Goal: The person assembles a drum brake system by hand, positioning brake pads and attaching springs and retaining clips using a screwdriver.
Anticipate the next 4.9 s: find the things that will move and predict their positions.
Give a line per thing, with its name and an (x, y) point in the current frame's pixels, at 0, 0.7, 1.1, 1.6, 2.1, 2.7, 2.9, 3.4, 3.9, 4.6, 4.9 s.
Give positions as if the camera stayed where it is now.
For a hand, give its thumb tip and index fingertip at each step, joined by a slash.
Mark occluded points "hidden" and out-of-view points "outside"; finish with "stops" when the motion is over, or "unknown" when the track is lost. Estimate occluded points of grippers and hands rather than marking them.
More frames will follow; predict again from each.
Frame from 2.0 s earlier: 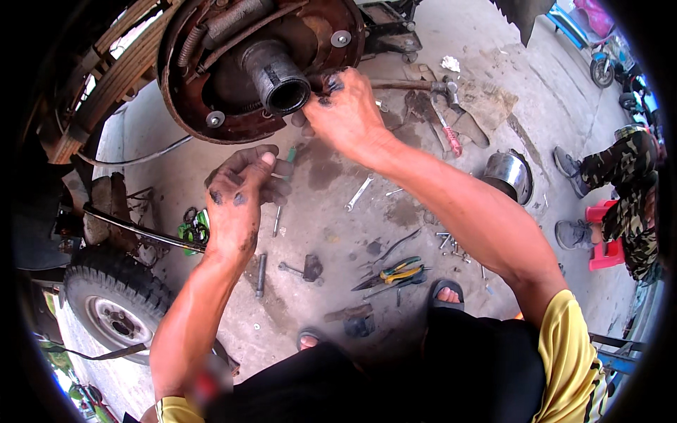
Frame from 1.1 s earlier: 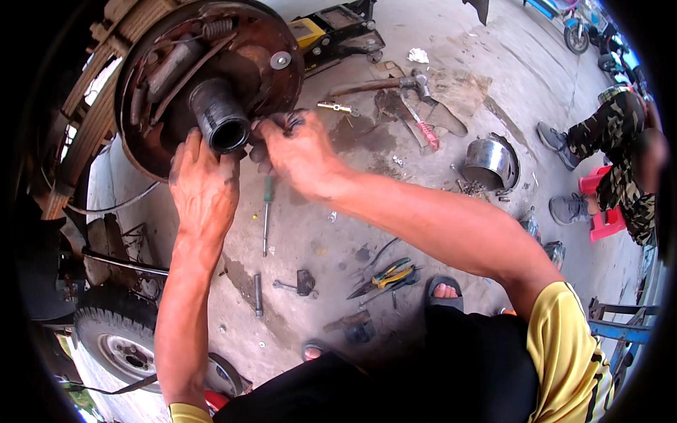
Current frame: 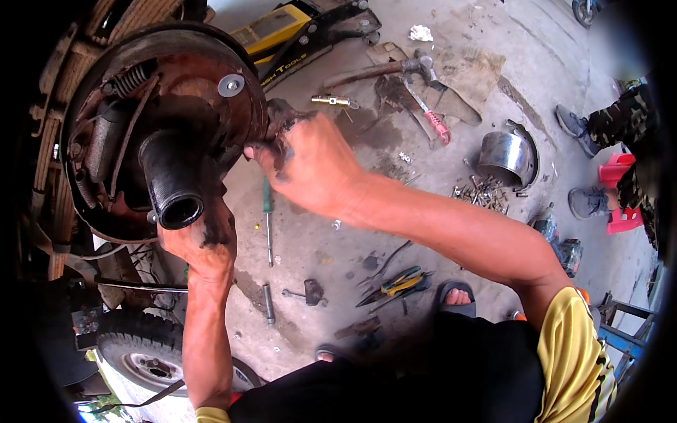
left hand: (207, 184)/(205, 162) (200, 180)/(203, 157) (198, 182)/(204, 164) (202, 186)/(206, 164) (204, 176)/(207, 157) (191, 223)/(190, 199) (190, 231)/(188, 206) (189, 227)/(188, 206) (195, 217)/(191, 200) (200, 204)/(188, 190) (202, 195)/(187, 179)
right hand: (262, 155)/(267, 149) (249, 154)/(269, 150) (245, 158)/(276, 154) (247, 178)/(281, 167) (239, 159)/(241, 147) (247, 141)/(249, 136) (256, 133)/(264, 128) (252, 127)/(259, 127) (243, 130)/(247, 131) (250, 132)/(241, 126) (247, 140)/(236, 133)

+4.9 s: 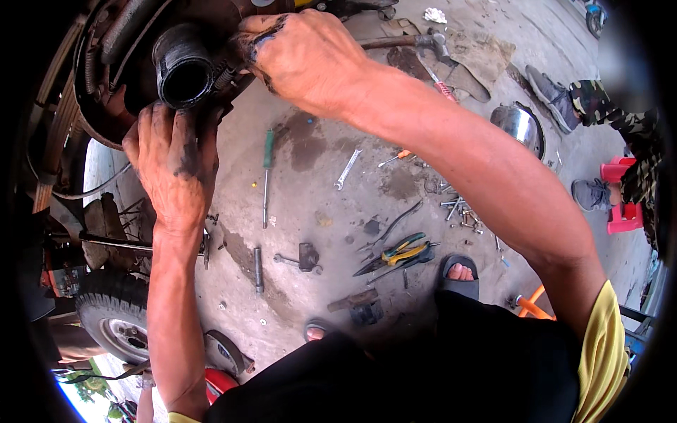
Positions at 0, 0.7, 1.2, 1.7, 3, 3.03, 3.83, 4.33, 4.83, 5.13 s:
left hand: (205, 118)/(193, 96) (213, 118)/(205, 99) (209, 112)/(206, 92) (207, 109)/(206, 92) (209, 102)/(208, 88) (210, 102)/(209, 87) (203, 146)/(202, 128) (203, 144)/(204, 127) (202, 133)/(197, 113) (203, 124)/(189, 101)
right hand: (265, 60)/(254, 55) (270, 104)/(267, 96) (261, 100)/(261, 106) (257, 96)/(258, 106) (249, 68)/(263, 83) (246, 67)/(262, 85) (241, 62)/(244, 79) (228, 65)/(243, 84) (215, 57)/(242, 56) (217, 61)/(242, 64)

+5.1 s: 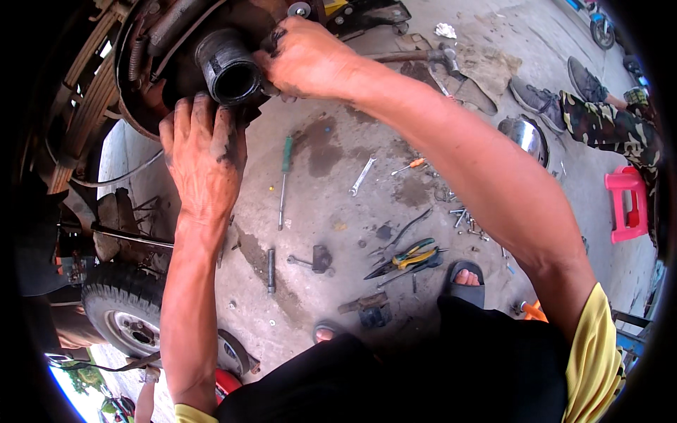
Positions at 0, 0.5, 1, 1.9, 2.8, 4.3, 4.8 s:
small brake return spring: hidden (258, 99) (258, 88) (259, 68) (258, 94) (254, 103) (253, 101)
left hand: (233, 124)/(222, 101) (255, 138)/(247, 121) (239, 125)/(233, 107) (241, 113)/(241, 97) (231, 124)/(229, 106) (225, 135)/(214, 112) (228, 143)/(225, 124)
right hand: (250, 67)/(270, 72) (259, 113)/(270, 102) (287, 100)/(272, 86) (264, 83)/(265, 105) (265, 73)/(264, 95) (281, 83)/(273, 102) (279, 89)/(270, 99)

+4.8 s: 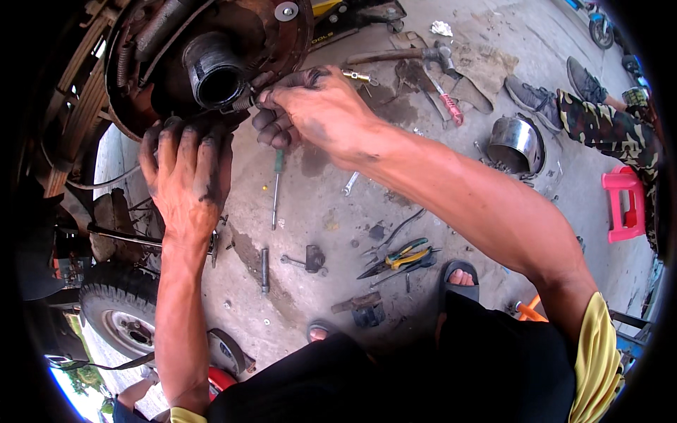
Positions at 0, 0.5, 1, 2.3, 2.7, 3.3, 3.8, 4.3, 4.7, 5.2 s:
yellow and green long-nose pliers: (396, 259) (396, 259) (396, 259) (396, 259) (396, 259) (396, 259) (400, 266) (350, 160) (337, 136) (339, 124)
small brake return spring: (242, 103) (241, 103) (242, 101) (248, 80) (248, 80) hidden hidden hidden hidden hidden
left hand: (219, 145)/(215, 127) (218, 138)/(214, 116) (221, 131)/(208, 108) (237, 100)/(228, 81) (232, 98)/(230, 78) (195, 116)/(219, 95) (231, 105)/(209, 86) (238, 117)/(211, 101) (244, 115)/(222, 103) (244, 124)/(213, 104)
right hand: (267, 91)/(260, 101) (259, 77)/(251, 94) (265, 75)/(254, 89) (297, 87)/(296, 102) (262, 95)/(296, 98) (347, 169)/(355, 144) (413, 271)/(413, 270) (371, 192)/(361, 182) (350, 170)/(344, 166) (349, 166)/(346, 151)

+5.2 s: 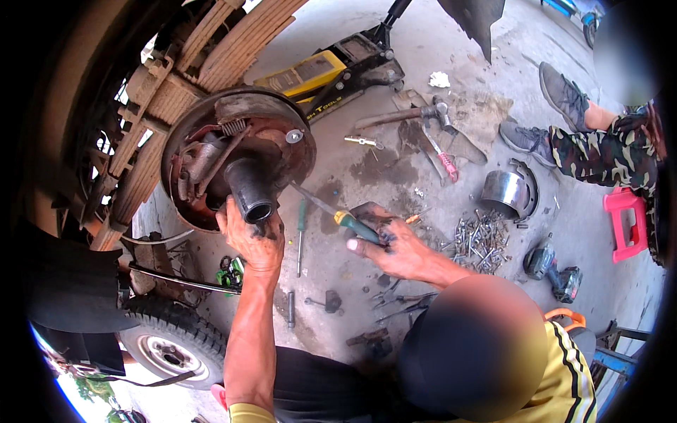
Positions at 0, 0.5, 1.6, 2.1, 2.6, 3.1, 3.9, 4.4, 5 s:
yellow and green long-nose pliers: (341, 217) (337, 215) (332, 215) (333, 220) (336, 219) (331, 229) (327, 234) (331, 232) (336, 229)
left hand: (271, 205)/(245, 193) (266, 200)/(248, 193) (327, 203)/(347, 217) (318, 202)/(320, 211) (246, 232)/(243, 211) (252, 218)/(250, 205) (244, 221)/(248, 208) (255, 209)/(243, 197) (260, 193)/(247, 180)
right hand: (350, 245)/(349, 231) (343, 244)/(353, 235) (342, 248)/(334, 229) (333, 247)/(332, 234) (326, 249)/(337, 234) (335, 235)/(345, 239) (331, 235)/(340, 239) (333, 239)/(342, 242) (330, 242)/(339, 238)

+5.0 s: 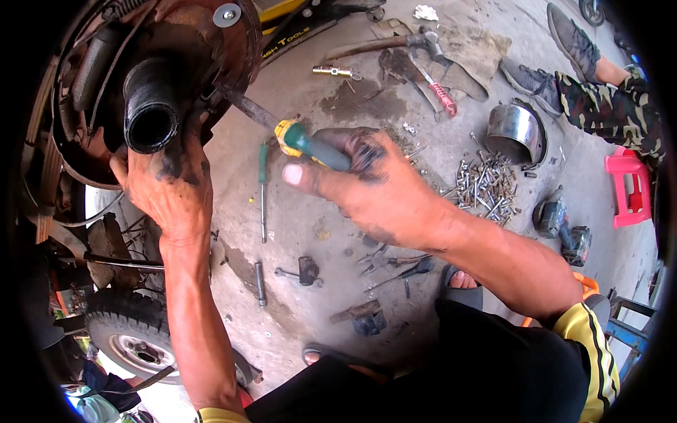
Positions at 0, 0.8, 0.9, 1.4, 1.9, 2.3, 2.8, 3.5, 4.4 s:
yellow and green long-nose pliers: (290, 135) (436, 180) stops
black metal pliers: (386, 257) (406, 260) (394, 254) (380, 190) (285, 100) (283, 95) (275, 99) (277, 111) (266, 115)
left hand: (190, 123)/(171, 108) (194, 128)/(169, 116) (196, 126)/(175, 115) (204, 135)/(181, 123) (199, 129)/(178, 121) (197, 128)/(176, 122) (204, 132)/(182, 127) (275, 163)/(268, 144) (310, 125)/(326, 137)
right hand: (287, 178)/(304, 176) (409, 256)/(399, 239) (406, 258)/(406, 245) (383, 224)/(383, 223) (318, 157)/(345, 158) (316, 157)/(346, 156) (304, 162)/(349, 179) (281, 168)/(325, 157) (303, 190)/(327, 174)

